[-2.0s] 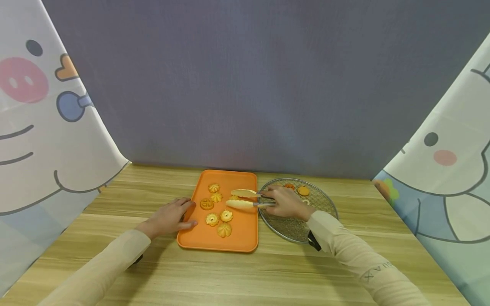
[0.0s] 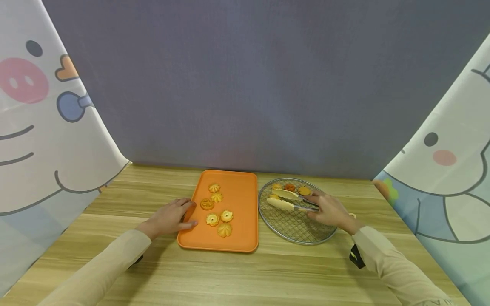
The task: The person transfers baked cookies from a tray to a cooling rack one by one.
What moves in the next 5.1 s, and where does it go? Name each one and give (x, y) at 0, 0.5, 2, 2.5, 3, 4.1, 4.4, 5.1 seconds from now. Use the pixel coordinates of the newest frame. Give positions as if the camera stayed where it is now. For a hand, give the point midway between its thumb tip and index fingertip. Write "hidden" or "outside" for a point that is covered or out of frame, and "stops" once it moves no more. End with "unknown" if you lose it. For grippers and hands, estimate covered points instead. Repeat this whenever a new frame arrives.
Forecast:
metal tongs with yellow tips: (299, 203) (298, 204) (269, 211) (259, 213) (254, 212) (253, 211) (253, 211) (256, 208)
right hand: (308, 208) (308, 208) (277, 217) (265, 217) (260, 216) (259, 215) (259, 215) (263, 212)

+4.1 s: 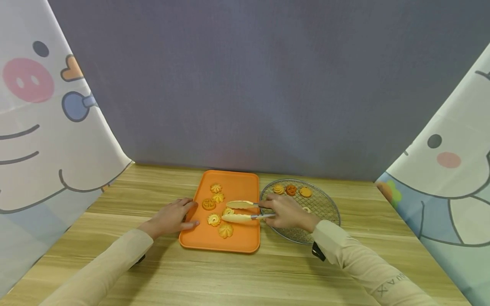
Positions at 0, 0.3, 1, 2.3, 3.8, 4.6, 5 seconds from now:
metal tongs with yellow tips: (255, 212) (255, 212) (258, 208) (299, 205) (318, 209) (314, 208) (301, 211)
pale swirl ring cookie: (228, 212) (229, 213) (232, 208) (272, 199) (292, 200) stops
right hand: (260, 215) (260, 215) (264, 213) (307, 210) (329, 215) (324, 213) (311, 216)

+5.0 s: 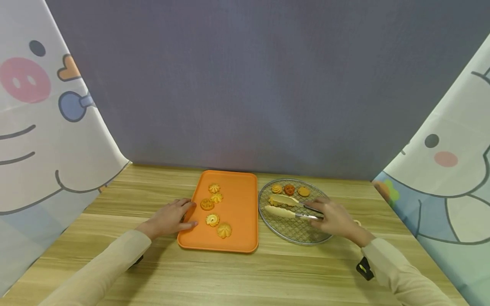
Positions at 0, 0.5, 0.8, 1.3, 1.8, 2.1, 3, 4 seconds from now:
metal tongs with yellow tips: (299, 210) (283, 216) (272, 221) (259, 228) (253, 227) stops
right hand: (309, 215) (292, 221) (281, 227) (268, 233) (262, 232) stops

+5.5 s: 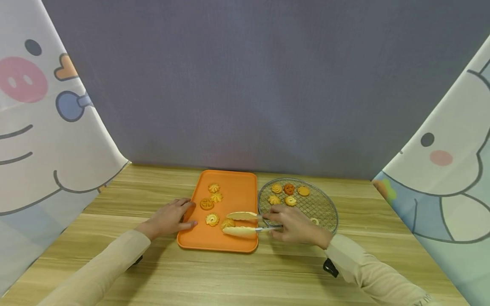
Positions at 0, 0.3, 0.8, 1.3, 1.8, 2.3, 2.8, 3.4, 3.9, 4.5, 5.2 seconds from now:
metal tongs with yellow tips: (257, 224) (258, 224) (255, 223) (260, 218) (273, 213) (291, 209) (308, 208) (325, 208) (332, 210) (332, 211) (324, 209)
golden ridged leaf-shaped cookie: (228, 224) (229, 225) (229, 224) (232, 219) (246, 211) (263, 203) (280, 200) (298, 200) (305, 201) stops
right hand: (266, 229) (266, 230) (265, 229) (269, 224) (282, 218) (301, 214) (319, 213) (338, 214) (345, 217) (345, 217) (338, 216)

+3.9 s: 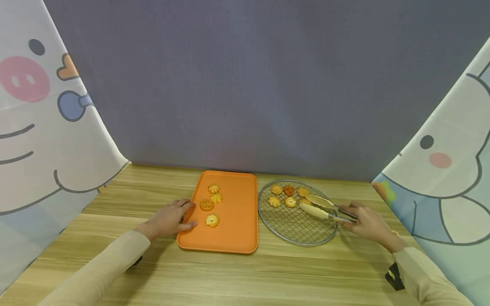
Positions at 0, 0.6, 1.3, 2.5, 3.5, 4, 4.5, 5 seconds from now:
metal tongs with yellow tips: (332, 212) (332, 213) (324, 210) (284, 214) (250, 218) (244, 219) stops
right hand: (345, 218) (345, 219) (338, 218) (294, 218) (258, 222) (250, 223) (246, 222) (245, 221)

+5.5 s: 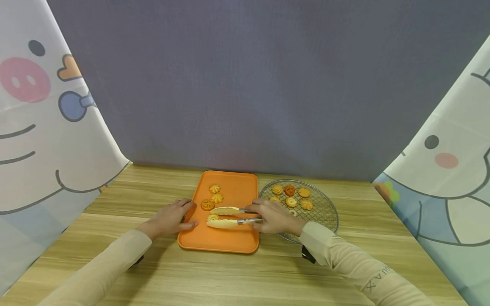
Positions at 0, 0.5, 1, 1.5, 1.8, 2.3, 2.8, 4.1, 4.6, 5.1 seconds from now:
metal tongs with yellow tips: (241, 216) (247, 216) (261, 215) (279, 214) (287, 214) (299, 216) (304, 220) (302, 217) (292, 214) (273, 212)
pale swirl ring cookie: (213, 218) (218, 217) (233, 215) (250, 212) (258, 212) (269, 213) (274, 214) stops
right hand: (246, 221) (252, 220) (268, 220) (288, 219) (296, 219) (309, 222) (313, 224) (312, 222) (301, 218) (281, 217)

